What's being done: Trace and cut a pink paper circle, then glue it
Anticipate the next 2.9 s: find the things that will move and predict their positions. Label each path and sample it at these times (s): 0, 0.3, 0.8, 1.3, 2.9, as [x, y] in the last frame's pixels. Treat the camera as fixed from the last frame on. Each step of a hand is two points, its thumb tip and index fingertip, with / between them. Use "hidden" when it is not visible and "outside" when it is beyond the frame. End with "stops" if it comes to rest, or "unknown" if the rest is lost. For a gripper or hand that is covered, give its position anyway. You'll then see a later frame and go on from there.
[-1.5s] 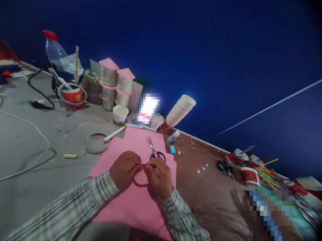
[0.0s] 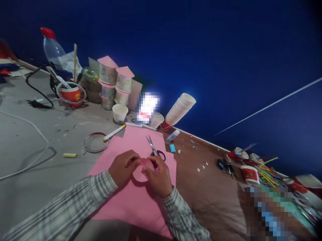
pink paper circle: [143, 167] [143, 167] [143, 166] [150, 167] [147, 166]
right hand: [144, 166]/[146, 162] [145, 165]/[145, 166] [147, 163]/[145, 167] [152, 172]/[147, 170] [156, 160]/[158, 150]

